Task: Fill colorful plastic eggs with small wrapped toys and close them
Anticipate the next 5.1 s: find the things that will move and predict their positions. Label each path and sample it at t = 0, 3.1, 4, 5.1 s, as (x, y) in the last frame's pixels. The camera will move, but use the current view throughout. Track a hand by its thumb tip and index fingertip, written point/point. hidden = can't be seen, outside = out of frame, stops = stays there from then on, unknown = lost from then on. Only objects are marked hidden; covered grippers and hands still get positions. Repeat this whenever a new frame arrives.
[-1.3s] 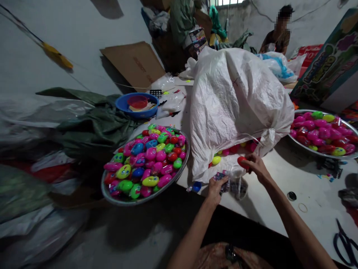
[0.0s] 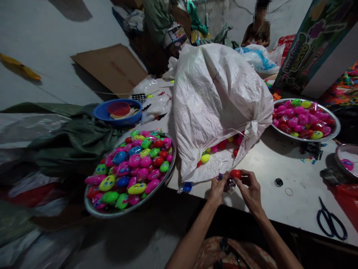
bunch of printed plastic wrappers: (223, 180) hidden (239, 175) (241, 175)
red plastic egg: (235, 175) (273, 166) (257, 174) (253, 177)
right hand: (238, 178)/(241, 173) (274, 167)/(269, 162) (257, 176)/(260, 171) (256, 183)/(258, 179)

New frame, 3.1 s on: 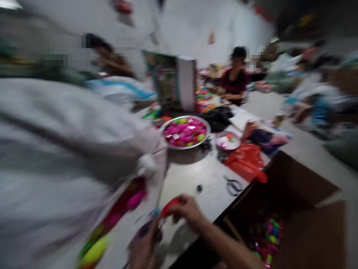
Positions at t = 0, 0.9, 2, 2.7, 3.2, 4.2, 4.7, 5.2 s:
bunch of printed plastic wrappers: hidden (146, 252) (149, 249) (153, 247) outside outside outside (132, 266)
red plastic egg: (171, 207) (164, 228) (164, 235) (172, 231) hidden hidden hidden hidden
pink plastic egg: (135, 200) (135, 200) (135, 200) (135, 200) (135, 200) (158, 231) (160, 237) (166, 235)
right hand: (169, 208)/(167, 204) (164, 232)/(169, 218) (168, 241)/(170, 230) (174, 236)/(173, 223) (163, 213)/(161, 208) (145, 245)/(150, 238) (146, 253)/(148, 239) (153, 250)/(153, 234)

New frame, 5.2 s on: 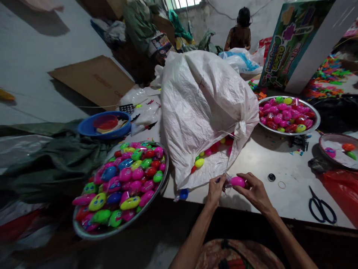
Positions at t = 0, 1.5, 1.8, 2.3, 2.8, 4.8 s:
bunch of printed plastic wrappers: (222, 182) (203, 189) (191, 191) (215, 183) (215, 183) hidden
yellow plastic egg: (199, 162) (199, 162) (207, 168) (225, 179) (229, 178) hidden
left hand: (227, 175)/(228, 183) (206, 182)/(206, 181) (200, 184)/(197, 187) (224, 186)/(220, 180) (216, 177)/(214, 186) unknown
right hand: (237, 186)/(237, 176) (265, 206)/(262, 192) (198, 166)/(194, 164) (224, 176)/(225, 175) (232, 177)/(232, 174) (211, 148)/(208, 145)

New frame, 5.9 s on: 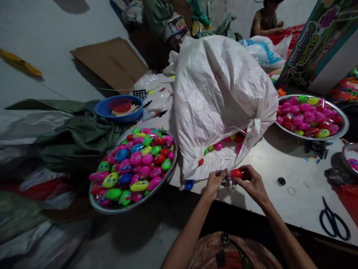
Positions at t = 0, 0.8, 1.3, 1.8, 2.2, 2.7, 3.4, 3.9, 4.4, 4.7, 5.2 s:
bunch of printed plastic wrappers: (224, 177) (232, 179) (227, 181) (212, 173) (220, 174) (222, 175) (225, 174) (231, 175) (231, 172) (236, 176) (216, 176)
pink plastic egg: hidden hidden hidden hidden (230, 171) (243, 174) (237, 172) (238, 173) (239, 169) (245, 175) hidden
left hand: (227, 169)/(228, 177) (241, 176)/(239, 176) (232, 174)/(232, 173) (219, 170)/(214, 172) (229, 174)/(224, 173) (227, 168)/(225, 175) (232, 171)/(232, 171) (238, 174)/(238, 172) (239, 172)/(239, 171) (247, 180)/(244, 180) (219, 170)/(219, 170)
right hand: (235, 178)/(239, 172) (243, 183)/(244, 176) unknown

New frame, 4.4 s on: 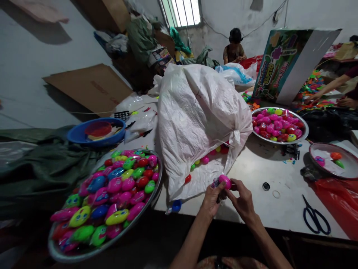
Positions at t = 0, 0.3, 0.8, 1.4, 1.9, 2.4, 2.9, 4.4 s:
bunch of printed plastic wrappers: (217, 185) (223, 189) (204, 193) (204, 191) (207, 193) (209, 193) (211, 193) (216, 193)
pink plastic egg: (224, 182) (231, 186) hidden hidden hidden hidden hidden hidden
pink plastic egg: hidden hidden hidden (211, 189) (220, 186) (226, 188) (224, 190) (227, 191)
left hand: (225, 184)/(225, 184) (233, 192)/(231, 192) (206, 186)/(207, 185) (212, 192)/(208, 190) (215, 190)/(214, 194) (213, 185)/(212, 193) (216, 185)/(216, 192) (223, 187)/(223, 190)
right hand: (228, 191)/(229, 181) (230, 193)/(230, 179) (257, 202)/(256, 193) (212, 190)/(210, 184) (222, 187)/(220, 184) (227, 189)/(226, 183) (228, 192)/(227, 186) (231, 195)/(232, 192)

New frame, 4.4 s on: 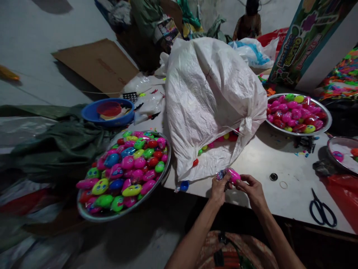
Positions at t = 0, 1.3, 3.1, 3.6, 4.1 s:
bunch of printed plastic wrappers: (223, 177) (219, 178) (201, 175) (215, 175) (217, 177)
left hand: (230, 172)/(230, 175) (225, 177)/(224, 176) (208, 171)/(206, 173) (221, 173)/(220, 175) (223, 174)/(220, 181)

